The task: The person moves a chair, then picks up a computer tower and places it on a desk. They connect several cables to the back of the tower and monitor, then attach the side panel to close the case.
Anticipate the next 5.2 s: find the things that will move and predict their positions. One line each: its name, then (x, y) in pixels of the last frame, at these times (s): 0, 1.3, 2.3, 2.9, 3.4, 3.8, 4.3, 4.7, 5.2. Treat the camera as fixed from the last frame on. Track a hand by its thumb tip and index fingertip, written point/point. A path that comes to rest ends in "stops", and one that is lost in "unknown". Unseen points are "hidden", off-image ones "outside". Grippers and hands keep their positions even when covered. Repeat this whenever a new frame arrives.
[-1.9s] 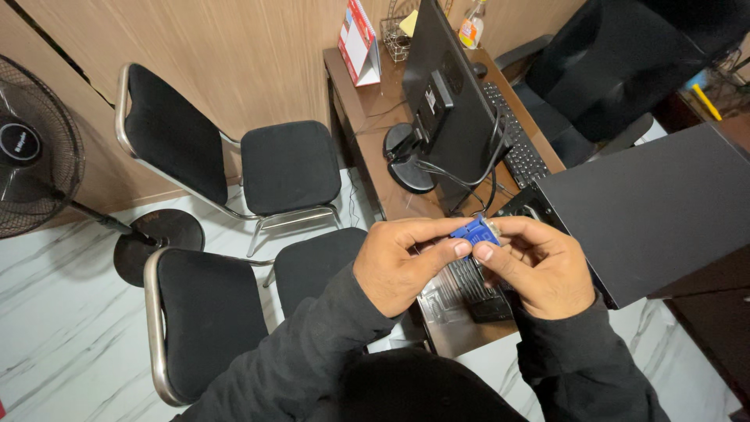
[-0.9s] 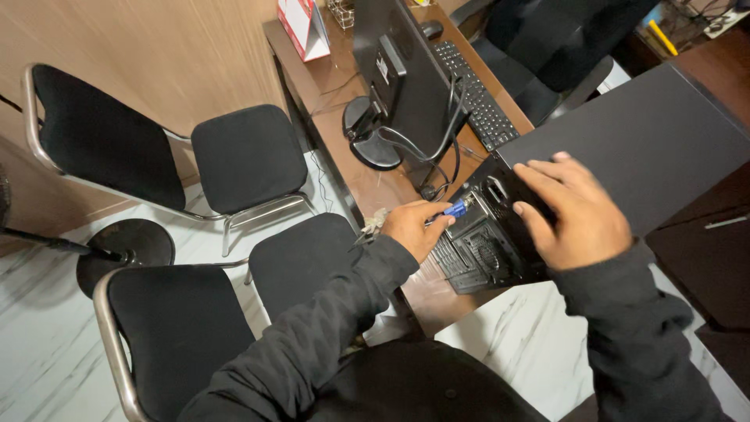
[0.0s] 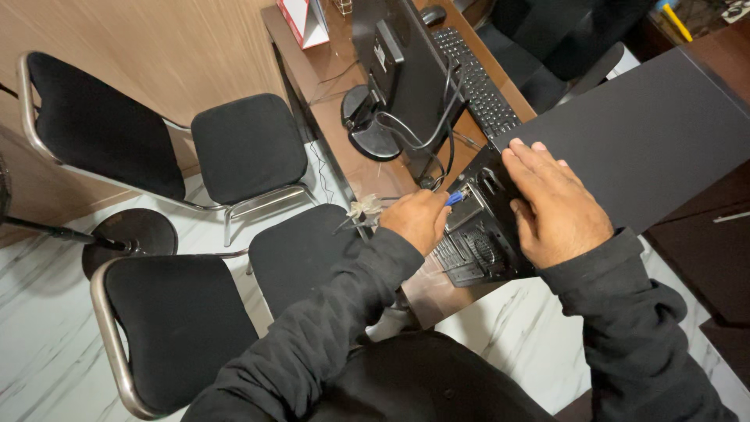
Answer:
black VGA cable with blue plugs: (451, 200) (449, 197) (453, 189) (453, 195) (452, 195) (452, 197) (450, 200) (417, 215) (403, 220)
left hand: (448, 210)/(448, 197) (456, 205)/(448, 191) (453, 197)/(441, 195) (452, 196)/(443, 196) (457, 207)/(445, 200) (455, 206)/(449, 197) (453, 210)/(446, 196) (414, 168)/(403, 159) (384, 222)/(378, 225)
right hand: (518, 202)/(509, 150) (509, 209)/(508, 149) (432, 213)/(426, 197) (444, 211)/(436, 193) (449, 212)/(436, 197) (452, 211)/(436, 193) (448, 210)/(440, 195) (439, 247)/(421, 237) (457, 265)/(443, 257)

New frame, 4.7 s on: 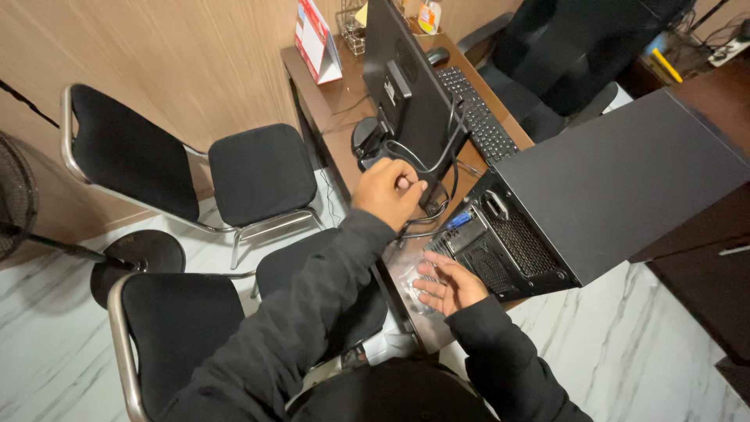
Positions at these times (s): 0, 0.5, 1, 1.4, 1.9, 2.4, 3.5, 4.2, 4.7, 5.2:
black VGA cable with blue plugs: (424, 234) (410, 242) (350, 260) (369, 266) (397, 271) (290, 303) (267, 289) (290, 304) (297, 290) (332, 295)
black power cord: (436, 166) (436, 166) (436, 166) (436, 166) (416, 149) (301, 193) (212, 154) (233, 189) outside outside
left hand: (423, 188)/(413, 181) (391, 243)/(385, 246) (349, 276)/(354, 279) (348, 223)/(321, 200) (406, 196)/(399, 209) (256, 227)/(257, 244) (210, 247)/(211, 262) (259, 221)/(211, 182) outside outside
right hand: (445, 266)/(428, 256) (462, 284)/(448, 277) (416, 227)/(402, 221) (351, 267)/(350, 278) (387, 292)/(383, 264) (436, 298)/(432, 297) (303, 97)/(313, 99) (273, 180)/(271, 190) (355, 142)/(367, 148) (360, 156)/(371, 158)

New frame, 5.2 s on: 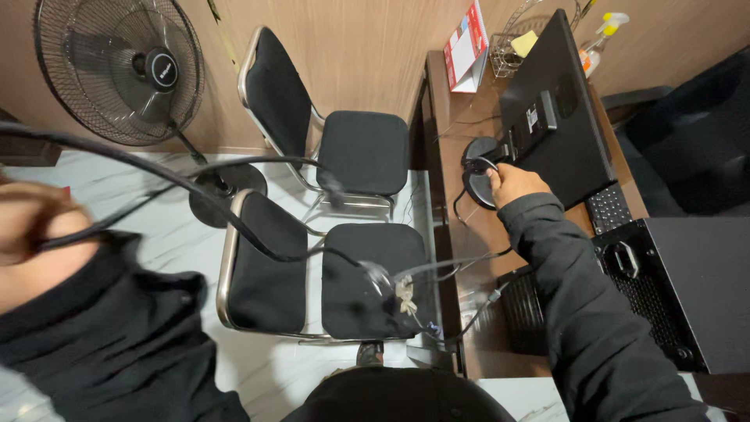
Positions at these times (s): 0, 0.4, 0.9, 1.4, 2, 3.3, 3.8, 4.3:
black VGA cable with blue plugs: (410, 281) (434, 266) (434, 248) (426, 244) (429, 224) (503, 270) (411, 290) (454, 233)
black power cord: (152, 170) (187, 131) (286, 133) (384, 233) (399, 270) (410, 300) stops
left hand: (27, 157)/outside (90, 170)/(59, 164) (290, 183)/(284, 167) (365, 225)/(371, 225) (396, 266)/(385, 252) (402, 216)/(405, 240) (391, 161)/(401, 149) (410, 248)/(431, 241)
right hand: (490, 171)/(496, 177) (498, 163)/(496, 176) (514, 172)/(514, 194) (568, 170)/(556, 203) (659, 154)/(610, 198) outside (516, 226)/(475, 221) (514, 130)/(495, 135)

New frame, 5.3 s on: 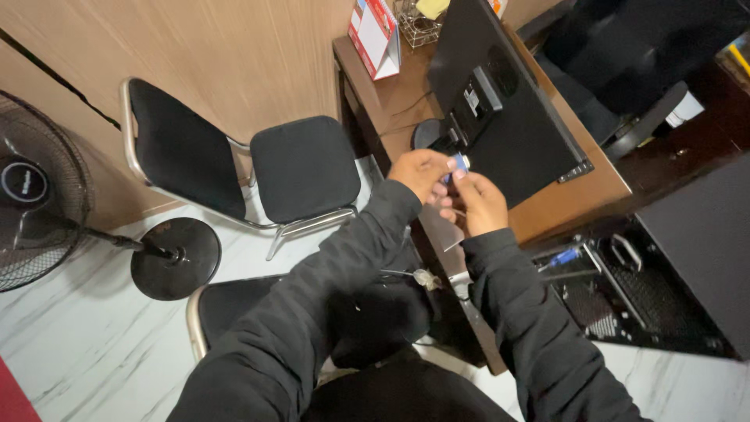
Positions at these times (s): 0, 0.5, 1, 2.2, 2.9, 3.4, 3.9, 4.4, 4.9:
black VGA cable with blue plugs: (424, 279) (440, 237) (432, 232) (426, 178) (432, 197) (431, 217) (449, 191) (451, 154) (453, 156)
black computer monitor: (502, 103) (502, 103) (493, 83) (505, 85) (498, 83) (491, 85) (507, 96) stops
left hand: (449, 165)/(451, 168) (438, 154)/(439, 155) (444, 138)/(445, 141) (467, 127)/(462, 131) (466, 131)/(465, 137) (462, 142)/(464, 147) (449, 139)/(451, 150) (455, 139)/(457, 147) (455, 139)/(456, 145)
right hand: (461, 175)/(452, 185) (460, 130)/(470, 116) (512, 72)/(522, 24) (532, 65)/(544, 20) (523, 67)/(531, 20) (510, 74)/(516, 23) (457, 131)/(458, 141) (463, 148)/(458, 150) (463, 145)/(457, 150)

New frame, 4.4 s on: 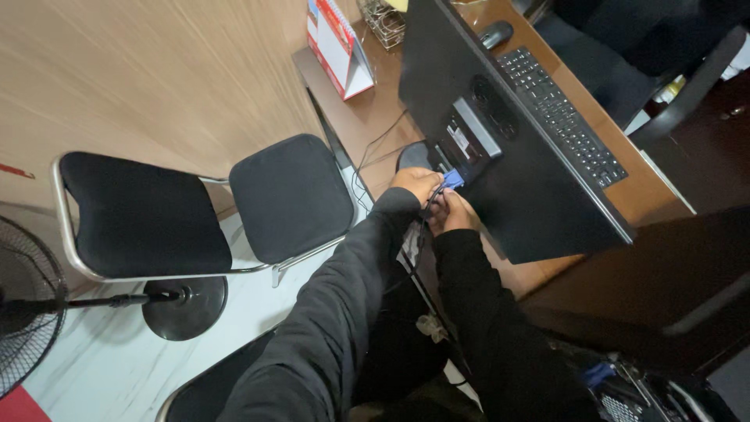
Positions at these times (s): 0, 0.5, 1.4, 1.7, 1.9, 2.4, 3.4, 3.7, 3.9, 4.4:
black VGA cable with blue plugs: (412, 270) (416, 270) (417, 276) (410, 277) (409, 277) (389, 247) (347, 319) stops
thin black USB cable: (356, 173) (356, 173) (356, 173) (356, 173) (356, 173) (371, 199) (327, 218) (300, 208) (285, 221) (309, 238)
left hand: (440, 175)/(444, 184) (440, 175)/(443, 181) (440, 175)/(442, 178) (436, 173)/(435, 172) (378, 171)/(360, 153) (377, 199)/(360, 183) (364, 188)/(373, 185) (348, 198)/(359, 213) (338, 187)/(347, 204) (341, 226)/(352, 227)
right hand: (449, 190)/(444, 192) (449, 186)/(443, 192) (451, 189)/(446, 193) (457, 189)/(450, 195) (469, 201)/(461, 208) (447, 196)/(460, 192) (377, 169)/(365, 179) (375, 135)/(340, 149) (329, 232)/(323, 203) (340, 236)/(343, 222)

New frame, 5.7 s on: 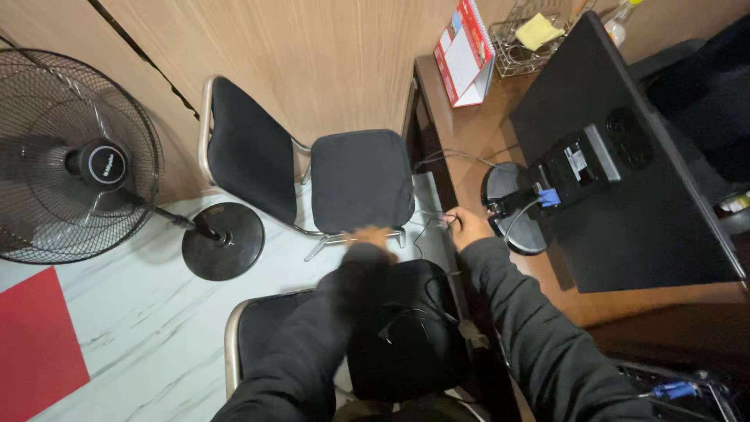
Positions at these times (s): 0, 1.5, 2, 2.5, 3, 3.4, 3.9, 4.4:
thin black USB cable: (436, 216) (412, 213) (425, 232) (353, 197) (360, 304) (447, 412) (513, 420) outside
left hand: (392, 257)/(383, 236) (265, 420)/(276, 405) outside/(233, 419) (254, 337)/(253, 336) (324, 278)/(304, 257) (443, 293)/(463, 308) (461, 180)/(470, 192) (482, 316)/(512, 347)
right hand: (450, 214)/(447, 215) (410, 291)/(424, 282) (443, 236)/(451, 237) (414, 179)/(408, 192) (412, 255)/(409, 274) (450, 332)/(455, 337) (463, 380)/(460, 408) (574, 369)/(558, 391)

